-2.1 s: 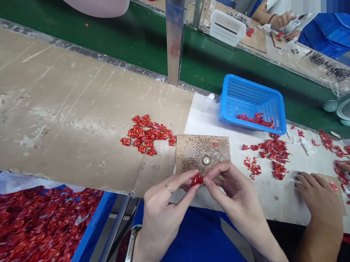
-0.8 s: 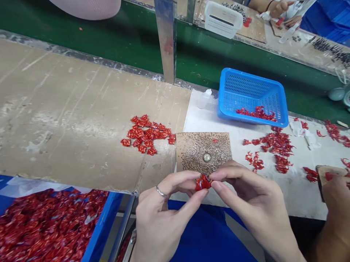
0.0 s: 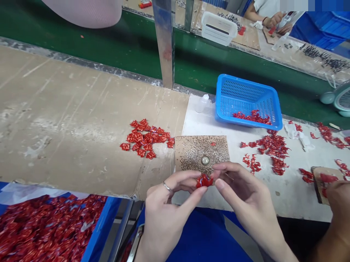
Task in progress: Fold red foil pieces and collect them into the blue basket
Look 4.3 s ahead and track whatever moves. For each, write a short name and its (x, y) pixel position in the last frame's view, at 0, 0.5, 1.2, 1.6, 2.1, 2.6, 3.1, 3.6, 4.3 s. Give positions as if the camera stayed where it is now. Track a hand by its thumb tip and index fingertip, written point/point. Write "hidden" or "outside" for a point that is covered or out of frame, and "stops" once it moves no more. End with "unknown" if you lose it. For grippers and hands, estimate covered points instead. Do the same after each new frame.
red plastic toy piece: (204, 180) (208, 173) hidden hidden hidden hidden hidden hidden hidden
red plastic toy piece: (150, 155) (150, 155) (150, 155) (150, 155) (151, 156) (156, 160) (159, 170) (160, 170) (185, 174)
small red plastic part: hidden hidden hidden hidden hidden (216, 160) (207, 160) (211, 162) (210, 172)
left hand: (202, 186)/(201, 175) (207, 178)/(205, 171) (176, 167)/(172, 167) (167, 164)/(163, 163) (153, 159)/(151, 153) (155, 163)/(156, 158) (152, 168)/(161, 165) (162, 169)/(165, 166) (184, 177)/(179, 180)
right hand: (212, 179)/(213, 169) (214, 175)/(211, 175) (264, 155)/(259, 156) (245, 154)/(240, 158) (246, 156)/(243, 155) (218, 159)/(214, 157) (208, 160)/(205, 158) (212, 161)/(209, 157) (212, 170)/(215, 168)

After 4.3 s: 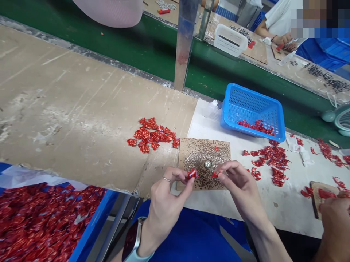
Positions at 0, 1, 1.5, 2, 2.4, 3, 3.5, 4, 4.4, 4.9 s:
red plastic toy piece: (191, 174) (200, 177) (265, 170) hidden hidden hidden hidden hidden hidden hidden
small red plastic part: (215, 175) (204, 177) hidden hidden hidden hidden hidden hidden hidden hidden
red plastic toy piece: (155, 146) (155, 146) (155, 146) (155, 146) (155, 146) (156, 146) (159, 149) (163, 162) (167, 166) (161, 166)
left hand: (188, 177)/(184, 179) (197, 180)/(192, 191) (170, 169)/(169, 166) (167, 168)/(165, 165) (165, 165)/(165, 164) (157, 150)/(155, 143) (162, 151)/(162, 148) (163, 161)/(159, 155) (170, 167)/(166, 162) (164, 166)/(167, 161)
right hand: (218, 173)/(220, 171) (206, 176)/(208, 178) (265, 167)/(270, 170) (265, 168)/(266, 169) (253, 160)/(248, 163) (242, 164)/(240, 164) (241, 165)/(237, 167) (242, 167)/(237, 167) (242, 170)/(237, 168) (240, 169)/(236, 167)

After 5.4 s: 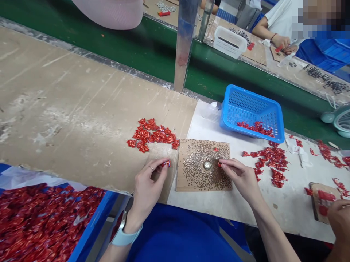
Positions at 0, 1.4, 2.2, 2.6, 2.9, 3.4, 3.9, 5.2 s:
red plastic toy piece: (166, 164) (201, 174) (191, 167) (205, 177) (206, 178) (207, 179) (231, 176) hidden
small red plastic part: (220, 164) (219, 176) (231, 177) (221, 179) (211, 179) (210, 179) hidden hidden
left hand: (166, 166)/(170, 159) (198, 177)/(200, 171) (188, 170)/(189, 168) (201, 180)/(198, 185) (201, 180)/(199, 186) (203, 183)/(201, 192) (211, 186)/(209, 183) (189, 174)/(193, 173)
right hand: (221, 165)/(217, 162) (222, 172)/(223, 168) (233, 176)/(234, 179) (227, 179)/(232, 181) (216, 177)/(219, 179) (214, 177)/(216, 181) (240, 175)/(245, 178) (263, 172)/(260, 170)

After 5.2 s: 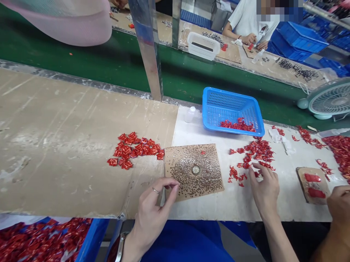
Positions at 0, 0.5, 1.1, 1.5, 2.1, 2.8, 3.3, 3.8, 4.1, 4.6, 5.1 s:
red plastic toy piece: hidden hidden hidden hidden hidden hidden hidden (144, 173) (149, 174) (157, 178) (154, 178)
left hand: (174, 186)/(178, 185) (172, 184)/(175, 183) (172, 182)/(175, 181) (171, 181)/(174, 180) (165, 178)/(167, 175) (159, 161)/(163, 155) (147, 175)/(150, 170) (145, 175)/(146, 170) (150, 176)/(149, 171) (159, 180)/(157, 172) (152, 180)/(159, 169)
right hand: (251, 168)/(249, 166) (257, 168)/(255, 166) (243, 169)/(240, 167) (235, 164)/(232, 164) (236, 161)/(233, 163) (235, 164)/(231, 165) (236, 168)/(231, 167) (240, 164)/(239, 164) (242, 169)/(243, 170) (233, 187)/(230, 184) (235, 191)/(233, 187)

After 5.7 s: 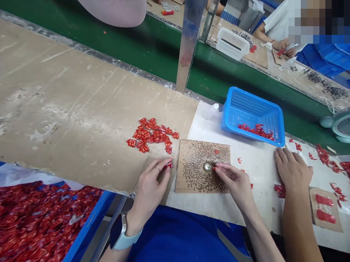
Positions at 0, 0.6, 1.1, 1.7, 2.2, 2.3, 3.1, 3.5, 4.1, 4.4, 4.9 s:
red plastic toy piece: (168, 165) (167, 165) (183, 170) (200, 176) (200, 176) (200, 176) (248, 161) hidden hidden hidden hidden
small red plastic part: (213, 167) (209, 166) (217, 169) (208, 176) (204, 176) (204, 176) hidden hidden hidden hidden hidden
left hand: (167, 167)/(173, 159) (166, 168)/(173, 160) (183, 172)/(187, 166) (199, 178)/(195, 185) (198, 178)/(195, 187) (199, 179)/(195, 189) (182, 165)/(183, 163) (168, 155)/(169, 147) (168, 155)/(172, 151) (169, 155)/(170, 150) (167, 157)/(171, 154)
right hand: (215, 169)/(214, 166) (210, 166)/(208, 165) (220, 168)/(216, 164) (212, 175)/(214, 172) (207, 174)/(209, 173) (207, 174)/(209, 173) (253, 159)/(256, 162) (240, 160)/(236, 161) (236, 160)/(232, 162) (235, 161)/(232, 163) (239, 162)/(235, 165)

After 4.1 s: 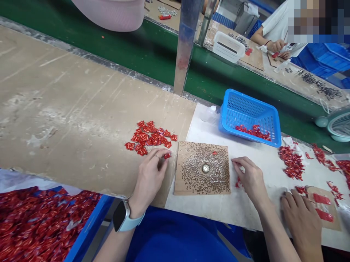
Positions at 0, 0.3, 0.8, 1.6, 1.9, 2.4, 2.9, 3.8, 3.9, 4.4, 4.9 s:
red plastic toy piece: (167, 156) (166, 155) (167, 158) (172, 168) (173, 168) (194, 173) (198, 174) (201, 176) (201, 175) (256, 170) hidden
small red plastic part: hidden hidden hidden (210, 167) (209, 167) (218, 170) (220, 170) (204, 174) (204, 174) hidden hidden
left hand: (166, 157)/(171, 153) (168, 158)/(169, 153) (166, 160)/(170, 157) (171, 168)/(176, 165) (172, 169)/(178, 165) (192, 175)/(198, 172) (195, 176)/(197, 175) (198, 178)/(197, 187) (199, 177)/(198, 186) (182, 168)/(184, 167) (152, 157)/(149, 152)
right hand: (234, 161)/(230, 164) (234, 162)/(230, 164) (237, 163)/(234, 166) (209, 167)/(208, 164) (209, 167)/(209, 165) (221, 167)/(221, 166) (223, 169)/(225, 168) (208, 173)/(210, 177) (207, 173)/(210, 177) (256, 167)/(261, 171) (242, 169)/(239, 173)

